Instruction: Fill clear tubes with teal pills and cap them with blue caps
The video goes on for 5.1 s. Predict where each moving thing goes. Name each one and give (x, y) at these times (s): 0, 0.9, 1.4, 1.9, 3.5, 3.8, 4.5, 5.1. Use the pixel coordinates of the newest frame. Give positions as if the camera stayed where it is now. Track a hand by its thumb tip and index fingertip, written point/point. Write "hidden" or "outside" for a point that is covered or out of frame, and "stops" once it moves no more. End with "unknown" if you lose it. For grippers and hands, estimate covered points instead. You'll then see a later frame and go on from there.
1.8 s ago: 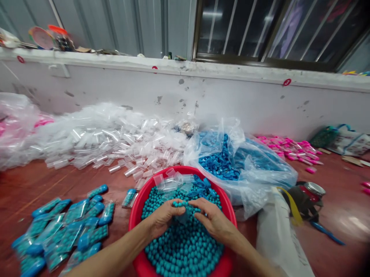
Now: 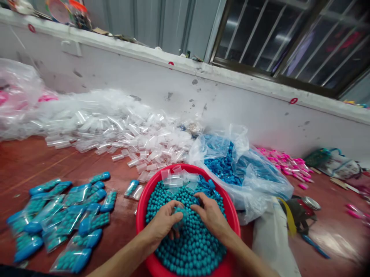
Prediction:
clear tube for teal pills: (177, 218) (178, 217) (180, 217) (181, 219) (116, 179) stops
blue cap: (197, 202) (181, 208) (183, 208) (183, 208) (107, 179) stops
clear tube for teal pills: hidden hidden hidden hidden (176, 222) (179, 219) (184, 214) (184, 211)
left hand: (186, 212)/(183, 209) (185, 210)/(184, 204) (185, 212)/(185, 201) (188, 213)/(187, 207) (179, 229)/(177, 225) unknown
right hand: (191, 208)/(189, 200) (186, 216)/(177, 211) (189, 210)/(185, 198) (175, 235)/(180, 203) (199, 211)/(193, 210) (202, 220)/(196, 214) (203, 217)/(196, 208) (190, 213)/(183, 211)

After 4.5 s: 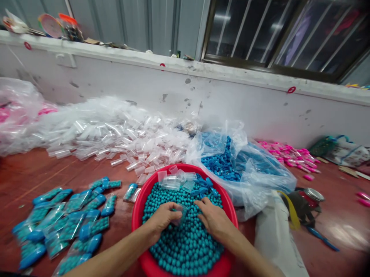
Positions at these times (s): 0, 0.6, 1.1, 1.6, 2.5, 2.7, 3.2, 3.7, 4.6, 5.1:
clear tube for teal pills: (180, 215) (179, 212) (181, 213) (182, 213) (178, 217) (179, 219) (171, 215) (170, 213) (174, 216) (178, 217)
blue cap: hidden hidden hidden hidden hidden hidden (193, 210) (186, 202) (179, 208) (180, 207)
left hand: (183, 215)/(184, 210) (180, 218)/(183, 211) (190, 226)/(189, 224) (188, 214)/(186, 207) (187, 214)/(179, 216) (188, 215)/(182, 216) (176, 207)/(175, 206) (177, 210)/(174, 208) (180, 209)/(179, 205) (183, 209)/(181, 197)
right hand: (200, 217)/(193, 208) (185, 214)/(179, 211) (200, 220)/(194, 212) (196, 220)/(190, 218) (207, 206)/(207, 204) (204, 206)/(203, 205) (198, 210)/(191, 205) (189, 204)/(184, 201) (187, 213)/(183, 206) (173, 236)/(176, 198)

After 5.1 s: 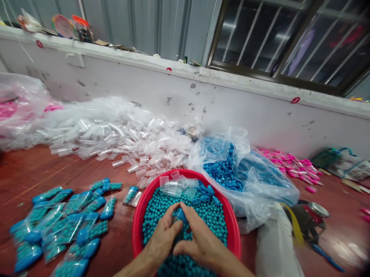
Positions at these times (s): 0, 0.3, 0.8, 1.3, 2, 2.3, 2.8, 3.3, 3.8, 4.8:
clear tube for teal pills: (178, 225) (179, 226) (128, 210) (97, 204) stops
blue cap: (181, 215) (179, 216) (136, 205) (87, 205) stops
clear tube for teal pills: hidden hidden hidden (169, 197) (180, 214) (181, 223) (177, 225) (181, 227) (185, 229) (180, 222)
empty clear tube: hidden hidden hidden (167, 195) (173, 192) (175, 191) hidden hidden hidden hidden
left hand: (186, 219)/(183, 205) (187, 219)/(186, 214) (137, 209)/(139, 196) (162, 198)/(160, 193) unknown
right hand: (174, 247)/(178, 206) (174, 250)/(178, 206) (178, 223)/(176, 205) (179, 203)/(178, 206) (184, 221)/(182, 227) (186, 227)/(185, 232) (189, 229)/(189, 233) (199, 223)/(193, 220) (198, 200)/(201, 199) (190, 212)/(182, 214)

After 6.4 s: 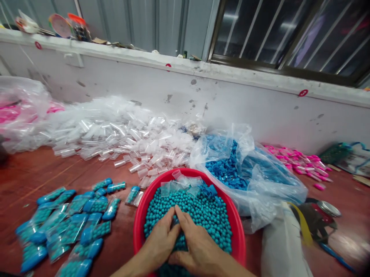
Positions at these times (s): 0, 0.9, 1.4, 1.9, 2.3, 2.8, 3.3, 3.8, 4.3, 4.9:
clear tube for teal pills: (145, 203) (92, 180) stops
blue cap: (149, 196) (100, 175) stops
clear tube for teal pills: hidden (170, 214) (178, 218) (186, 222) (184, 221) (180, 226) (177, 228) (174, 229) (173, 224) (170, 218)
blue cap: hidden hidden hidden hidden hidden (198, 210) (195, 205) hidden hidden (184, 208)
left hand: (182, 220)/(183, 217) (166, 221)/(173, 205) (169, 239)/(172, 234) (193, 227)/(189, 223) (188, 220)/(181, 222) (184, 223)/(182, 221) (182, 221)/(182, 219) (182, 219)/(181, 218) (180, 216)/(177, 212) (174, 210)/(172, 206)
right hand: (172, 260)/(176, 208) (177, 228)/(169, 213) (206, 227)/(200, 212) (203, 228)/(196, 225) (208, 195)/(202, 195) (204, 219)/(196, 209) (194, 213)/(191, 205) (187, 223)/(187, 225) (198, 211)/(194, 212) (189, 217)/(186, 214)

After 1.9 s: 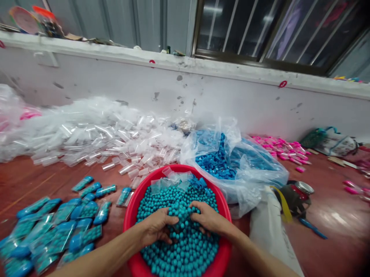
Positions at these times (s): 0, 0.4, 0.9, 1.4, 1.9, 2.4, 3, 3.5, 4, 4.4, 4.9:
clear tube for teal pills: (176, 216) (174, 215) (170, 220) (168, 222) (165, 224) (164, 219) (160, 214) (165, 218) (167, 220) (166, 222) (167, 226)
blue cap: hidden hidden (189, 204) (186, 199) hidden hidden (175, 203) (168, 207) (169, 214) (169, 215) (171, 217)
left hand: (182, 220)/(180, 217) (178, 214)/(172, 217) (173, 217)/(172, 216) (171, 215)/(172, 213) (171, 214)/(171, 213) (168, 210)/(168, 207) (163, 206)/(162, 202) (170, 212)/(169, 207) (172, 212)/(172, 207) (171, 219)/(175, 209) (173, 217)/(174, 212)
right hand: (193, 219)/(187, 217) (197, 189)/(193, 189) (194, 211)/(187, 202) (184, 207)/(182, 200) (178, 217)/(179, 219) (188, 205)/(185, 206) (179, 211)/(177, 209) (177, 212)/(167, 207) (176, 219)/(171, 210) (176, 221)/(173, 229) (182, 219)/(178, 206)

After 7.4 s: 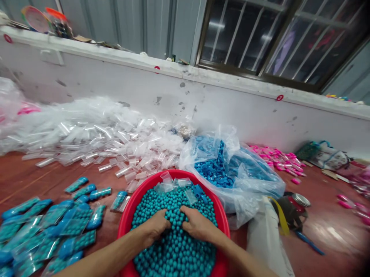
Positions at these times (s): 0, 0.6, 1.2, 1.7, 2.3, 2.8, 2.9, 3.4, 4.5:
left hand: (174, 227)/(175, 220) (169, 221)/(168, 215) (172, 215)/(170, 210) (173, 219)/(172, 206) (172, 220)/(174, 210) (173, 221)/(174, 209) (173, 220)/(174, 208) (170, 219)/(171, 210) (173, 218)/(172, 205)
right hand: (185, 227)/(178, 222) (202, 197)/(199, 196) (178, 214)/(172, 209) (176, 217)/(174, 218) (182, 224)/(173, 224) (179, 216)/(177, 222) (179, 218)/(176, 225) (176, 218)/(169, 217) (167, 241)/(168, 210)

